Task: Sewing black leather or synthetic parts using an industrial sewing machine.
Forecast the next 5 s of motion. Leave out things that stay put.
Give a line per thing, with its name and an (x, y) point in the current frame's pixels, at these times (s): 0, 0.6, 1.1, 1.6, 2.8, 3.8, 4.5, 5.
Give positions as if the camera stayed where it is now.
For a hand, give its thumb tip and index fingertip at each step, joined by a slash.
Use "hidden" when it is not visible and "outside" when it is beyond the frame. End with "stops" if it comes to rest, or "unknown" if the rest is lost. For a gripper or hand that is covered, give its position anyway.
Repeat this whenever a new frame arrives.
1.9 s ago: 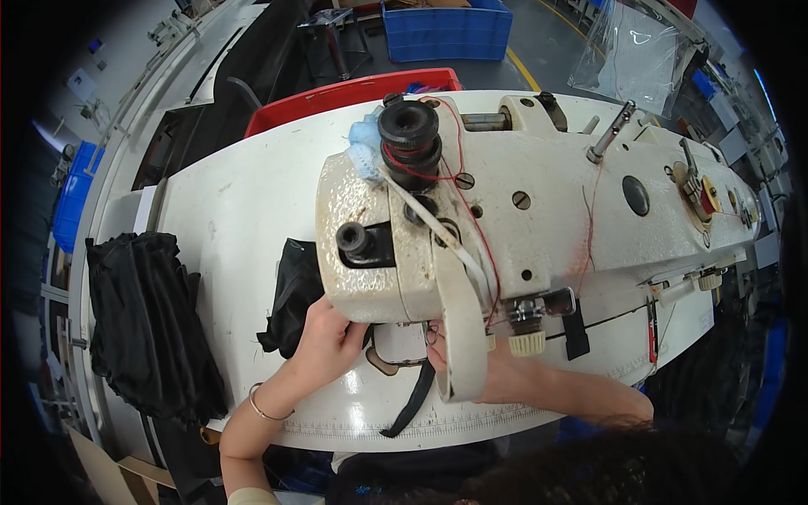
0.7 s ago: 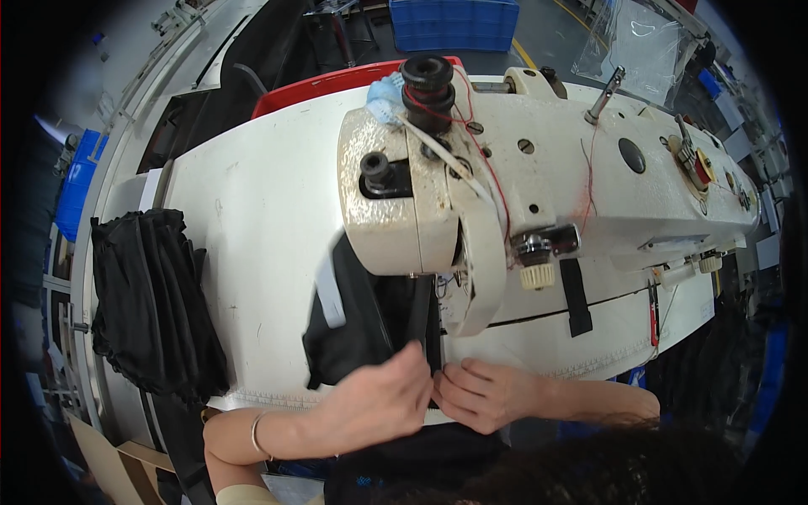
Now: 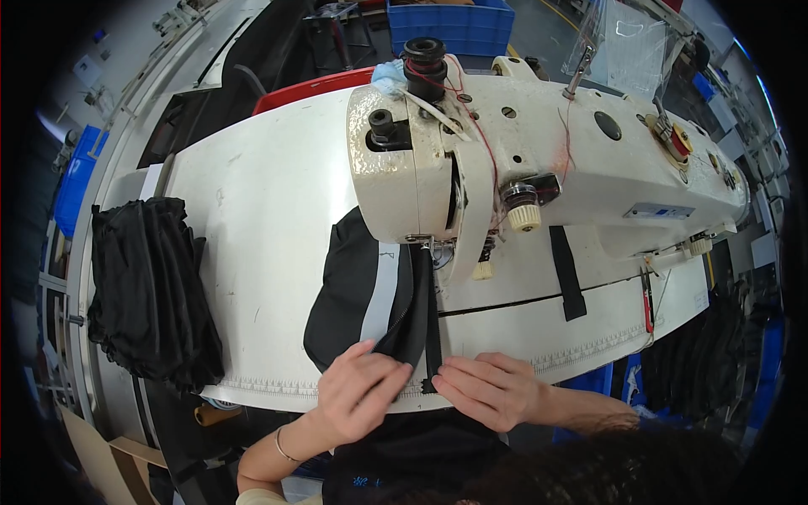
black fabric pouch with gray stripe: (370, 300) (373, 318) (368, 317) (340, 315) hidden hidden (342, 306) (313, 215)
black zipper strip: (432, 326) (441, 343) (441, 352) hidden hidden hidden hidden hidden
left hand: (380, 379)/(400, 366) (417, 399)/(427, 379) (418, 398)/(431, 377) (413, 349)/(427, 324) (398, 320)/(412, 302) (394, 325)/(414, 303) (406, 317)/(421, 299) (398, 307)/(414, 289)
right hand: (459, 392)/(447, 379) (467, 401)/(456, 383) (470, 405)/(458, 384) (466, 365)/(458, 349) (458, 332)/(461, 328) (452, 329)/(456, 327) (472, 290)/(472, 290) (457, 320)/(449, 309)

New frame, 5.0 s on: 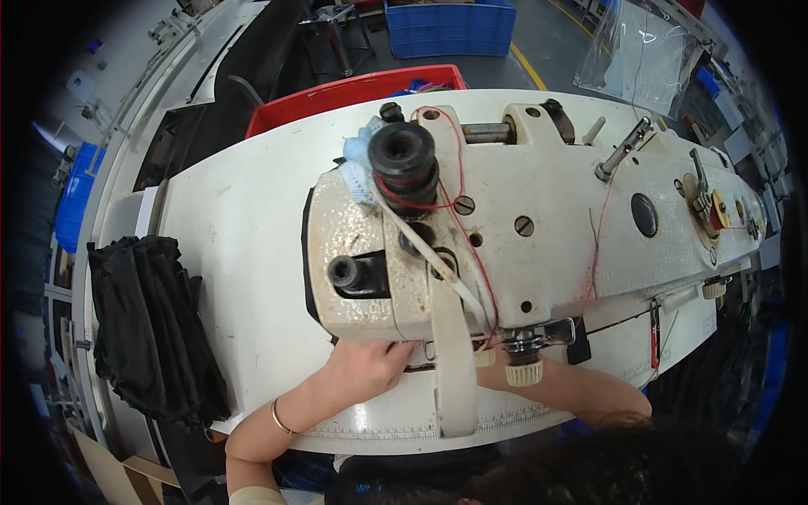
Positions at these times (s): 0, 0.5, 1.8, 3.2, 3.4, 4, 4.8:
black fabric pouch with gray stripe: (307, 259) (353, 224) hidden hidden hidden hidden hidden
black fabric pouch with gray stripe and white label: hidden hidden hidden hidden (153, 331) (282, 397) (366, 375)
left hand: (398, 355)/(413, 338) (414, 317)/(422, 285) (412, 428)/(419, 398) (171, 333)/(161, 324) (156, 322)/(154, 314) (330, 365)/(321, 348) (393, 272)/(393, 260)
right hand: (458, 361)/(451, 350) (467, 326)/(470, 318) (613, 421)/(635, 396) unknown

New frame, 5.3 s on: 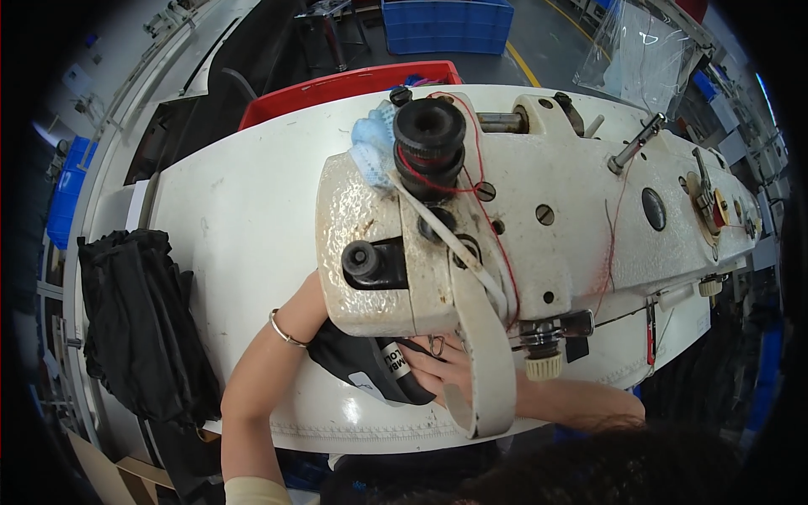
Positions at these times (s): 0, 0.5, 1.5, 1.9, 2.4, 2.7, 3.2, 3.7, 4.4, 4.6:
black zipper strip: (577, 346) (578, 336) (437, 495) (436, 485) outside (447, 495) (460, 410) (443, 364) (431, 375) (431, 377)
black fabric pouch with gray stripe and white label: (366, 360) (366, 353) (366, 353) (366, 353) (366, 353) (342, 347) (318, 307) (296, 311) (285, 305) (283, 306)
left hand: (420, 234)/(422, 216) (348, 318)/(359, 300) (418, 458)/(418, 438) (219, 419)/(223, 413) outside (421, 410)/(421, 386) (387, 358)/(391, 334) (399, 350)/(410, 328) (380, 360)/(405, 332) (378, 364)/(406, 334)
right hand: (435, 392)/(414, 364) (559, 244)/(559, 231) (443, 457)/(440, 448) (647, 407)/(638, 408) outside/(417, 501) (447, 483)/(449, 472) (455, 373)/(444, 344) (469, 358)/(455, 344) (445, 375)/(437, 373) (449, 378)/(445, 371)

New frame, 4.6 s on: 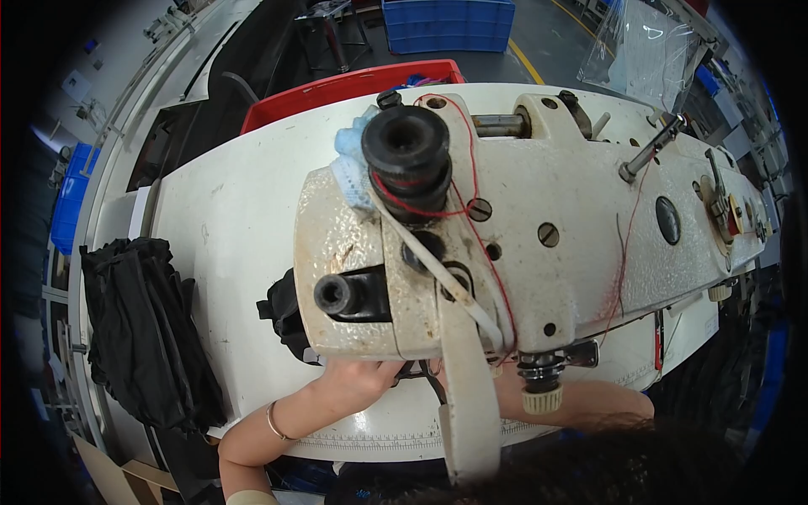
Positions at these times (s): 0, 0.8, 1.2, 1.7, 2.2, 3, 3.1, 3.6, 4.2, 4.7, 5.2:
black zipper strip: (436, 385) (433, 385) (433, 386) (431, 382) (433, 384) (436, 388) (438, 390) (438, 390) (448, 439) (417, 433) (423, 422)
black fabric pouch with gray stripe and white label: (285, 313) (282, 314) (282, 314) (286, 314) (288, 319) (294, 307) (298, 304) (313, 300) (298, 328) (305, 356) (309, 365)
left hand: (382, 370)/(411, 341) (382, 372)/(404, 343) (385, 370)/(406, 341) (387, 363)/(413, 338) (397, 366)/(414, 343) (398, 354)/(410, 334) (399, 353)/(412, 333) (390, 368)/(402, 337) (391, 375)/(406, 349) (399, 396)/(416, 369) (408, 396)/(421, 373)
right hand: (454, 385)/(450, 379) (453, 383)/(449, 377) (455, 382)/(452, 379) (454, 378)/(450, 374) (451, 384)/(444, 384) (442, 372)/(423, 346) (450, 373)/(429, 343) (470, 360)/(459, 351) (450, 368)/(442, 358) (455, 407)/(443, 387) (459, 406)/(450, 382)

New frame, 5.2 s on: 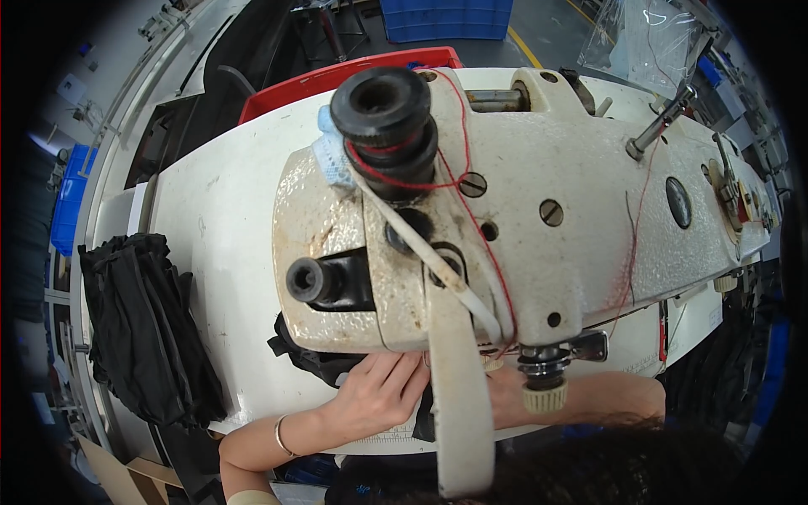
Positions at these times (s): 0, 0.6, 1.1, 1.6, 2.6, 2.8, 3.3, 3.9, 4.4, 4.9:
black zipper strip: (425, 414) (430, 370) (442, 386) (436, 379) (434, 393) stops
black fabric pouch with gray stripe and white label: (309, 357) (345, 316) (369, 357) (361, 375) (368, 368) (323, 342) (375, 370) stops
left hand: (410, 388)/(423, 365) (394, 398)/(390, 389) (407, 437)/(407, 430) (345, 412)/(358, 398) (383, 445)/(397, 430) (278, 360)/(288, 340) (414, 451)/(430, 434) (413, 452)/(429, 434) (408, 455)/(423, 438) (412, 456)/(429, 435)
right hand: (462, 398)/(453, 374) (445, 415)/(427, 405) (446, 466)/(437, 431) (460, 462)/(446, 444) (461, 469)/(450, 451) (464, 466)/(453, 448) (463, 472)/(453, 452) (464, 475)/(453, 453) (456, 483)/(450, 451) (457, 485)/(450, 454)

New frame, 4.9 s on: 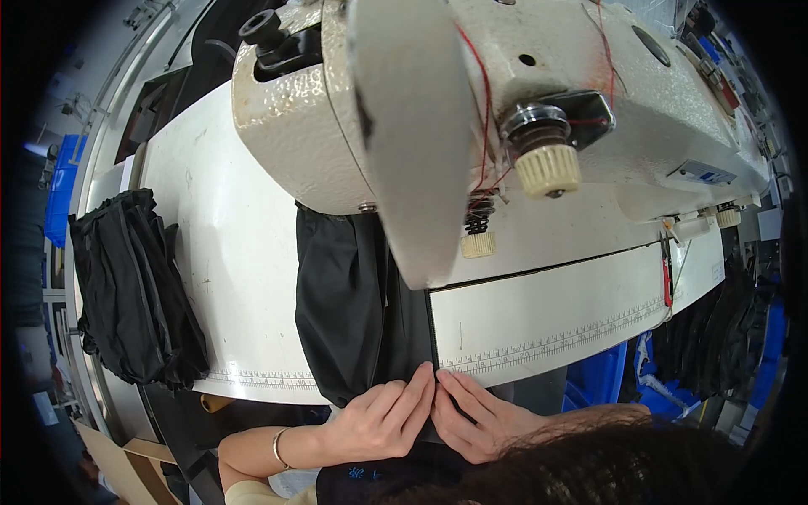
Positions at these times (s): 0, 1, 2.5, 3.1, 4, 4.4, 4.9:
black zipper strip: (431, 328) (415, 314) (482, 364) (483, 367) (418, 299) (479, 359) (381, 363)
black fabric pouch with gray stripe and white label: (360, 309) hidden hidden hidden (292, 215) (300, 143) (303, 312)
left hand: (404, 404)/(421, 378) (389, 301)/(410, 274) (375, 300)/(397, 275) (382, 296)/(395, 271) (377, 297)/(404, 264) (383, 246)/(389, 218) (366, 356)/(382, 328)
right hand: (456, 439)/(446, 402) (448, 329)/(443, 320) (457, 309)/(453, 300) (452, 307)/(449, 298) (440, 297)/(448, 285) (456, 261)/(454, 255) (430, 437)/(392, 423)

